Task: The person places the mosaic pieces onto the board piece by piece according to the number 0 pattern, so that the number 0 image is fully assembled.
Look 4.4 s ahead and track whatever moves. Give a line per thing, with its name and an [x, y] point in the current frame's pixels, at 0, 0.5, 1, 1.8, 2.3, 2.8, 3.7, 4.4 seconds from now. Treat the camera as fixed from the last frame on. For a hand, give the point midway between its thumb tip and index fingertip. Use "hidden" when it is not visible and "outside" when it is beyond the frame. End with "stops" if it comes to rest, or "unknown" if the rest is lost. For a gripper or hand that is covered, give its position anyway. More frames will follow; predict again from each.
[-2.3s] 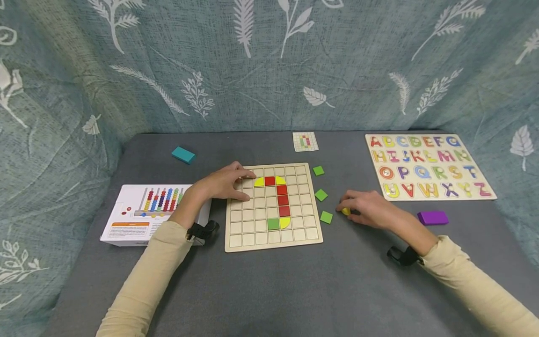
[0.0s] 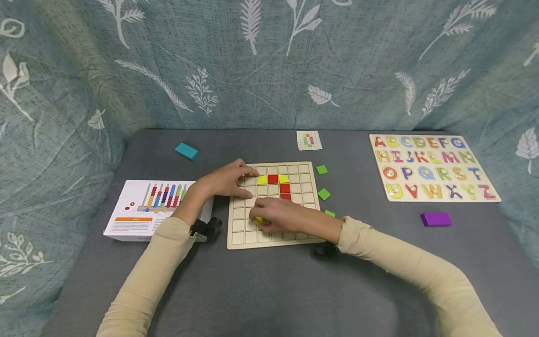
right hand: [246, 223] [251, 224] [255, 226] [282, 225] [317, 206] [317, 192] [304, 173] [306, 175]

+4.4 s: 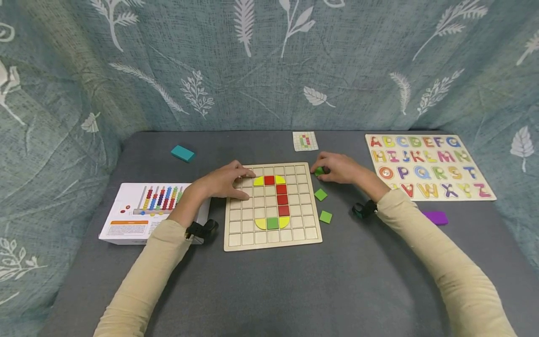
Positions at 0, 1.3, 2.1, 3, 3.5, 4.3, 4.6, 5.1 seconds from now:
green square mosaic tile: [319, 170] [261, 186] [259, 191] stops
right hand: [303, 176] [246, 192] [246, 196] [305, 202] [314, 200] [307, 196] stops

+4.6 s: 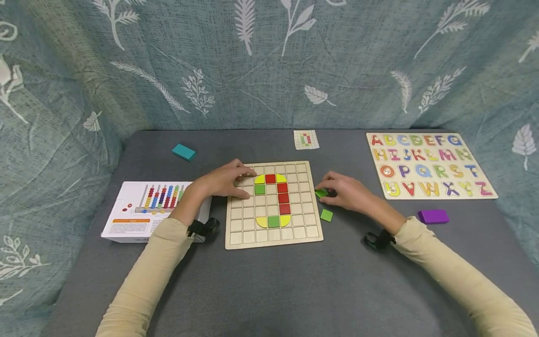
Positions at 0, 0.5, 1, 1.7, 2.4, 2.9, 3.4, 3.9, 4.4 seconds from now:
green square mosaic tile: [322, 193] [323, 192] [323, 191] [327, 186] [293, 189] [259, 198] stops
right hand: [306, 195] [306, 195] [306, 194] [310, 190] [279, 194] [247, 203] [249, 204] [254, 209] [298, 211]

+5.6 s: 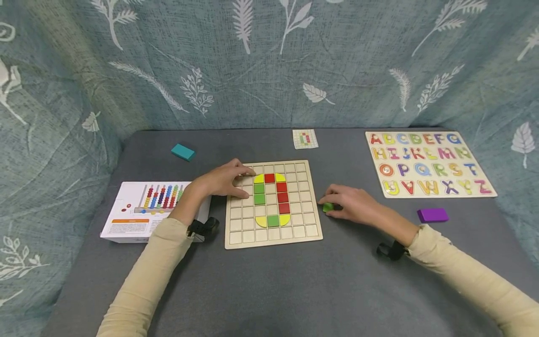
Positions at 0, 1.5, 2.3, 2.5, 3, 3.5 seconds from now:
green square mosaic tile: [328, 207] [333, 202] [273, 210] [261, 209] stops
right hand: [310, 209] [315, 207] [261, 214] [249, 216] stops

